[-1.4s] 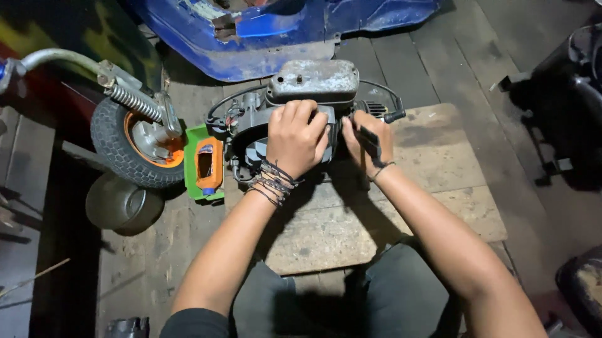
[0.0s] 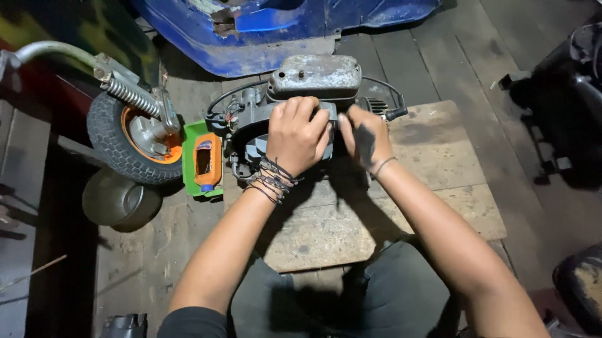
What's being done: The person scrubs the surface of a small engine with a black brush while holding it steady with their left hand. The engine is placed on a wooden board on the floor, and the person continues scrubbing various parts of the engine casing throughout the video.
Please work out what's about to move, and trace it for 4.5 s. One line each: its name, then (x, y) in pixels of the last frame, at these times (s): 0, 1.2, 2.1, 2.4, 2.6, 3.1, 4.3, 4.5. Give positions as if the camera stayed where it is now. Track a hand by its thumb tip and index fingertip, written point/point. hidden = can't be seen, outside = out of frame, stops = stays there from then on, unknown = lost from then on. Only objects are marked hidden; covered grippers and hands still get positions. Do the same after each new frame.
black brush: (364, 144) (357, 154) (365, 152) (352, 155) (368, 148) (359, 158) (371, 159) (371, 159)
right hand: (342, 117)/(351, 128) (336, 132)/(348, 145) (339, 130)/(349, 145) (337, 131)/(348, 144) (341, 132)/(351, 146) (340, 135)/(350, 146) (343, 137)/(353, 150) (342, 137)/(353, 150)

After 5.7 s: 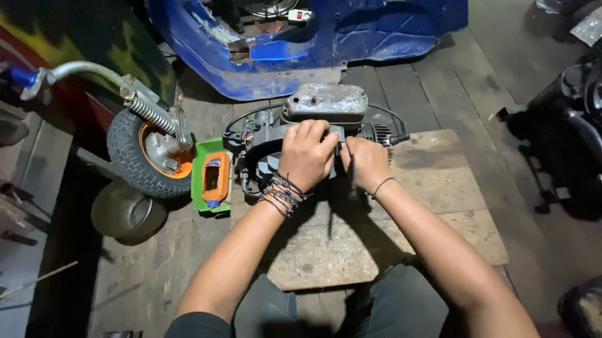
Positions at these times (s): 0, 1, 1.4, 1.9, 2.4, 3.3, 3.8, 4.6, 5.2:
black brush: (351, 171) (363, 175) (367, 172) (354, 167) (357, 181) (352, 168) (356, 172) stops
right hand: (342, 146)/(353, 159) (347, 158)/(357, 168) (348, 153)/(358, 165) (343, 155)/(355, 166) (345, 158)/(357, 168) (344, 147)/(355, 157) (345, 149)/(356, 159) stops

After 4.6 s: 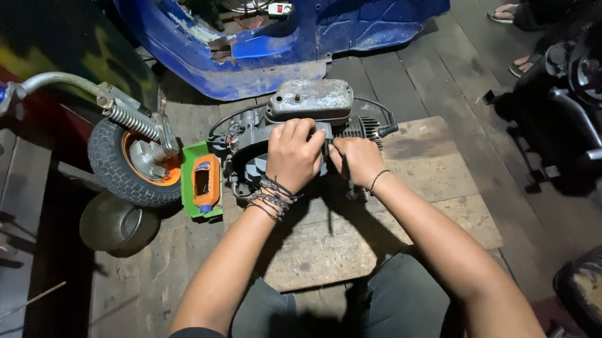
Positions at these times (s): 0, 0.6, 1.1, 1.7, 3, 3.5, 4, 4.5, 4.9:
black brush: (346, 170) (346, 170) (347, 171) (341, 160) (341, 164) (342, 172) (343, 170) (354, 192) (358, 143)
right hand: (332, 148)/(343, 156) (331, 150)/(343, 158) (334, 152)/(345, 162) (332, 140)/(344, 150) (331, 142)/(342, 153) (331, 148)/(343, 157) (331, 153)/(344, 161) (337, 173)/(348, 180) (335, 131)/(345, 145)

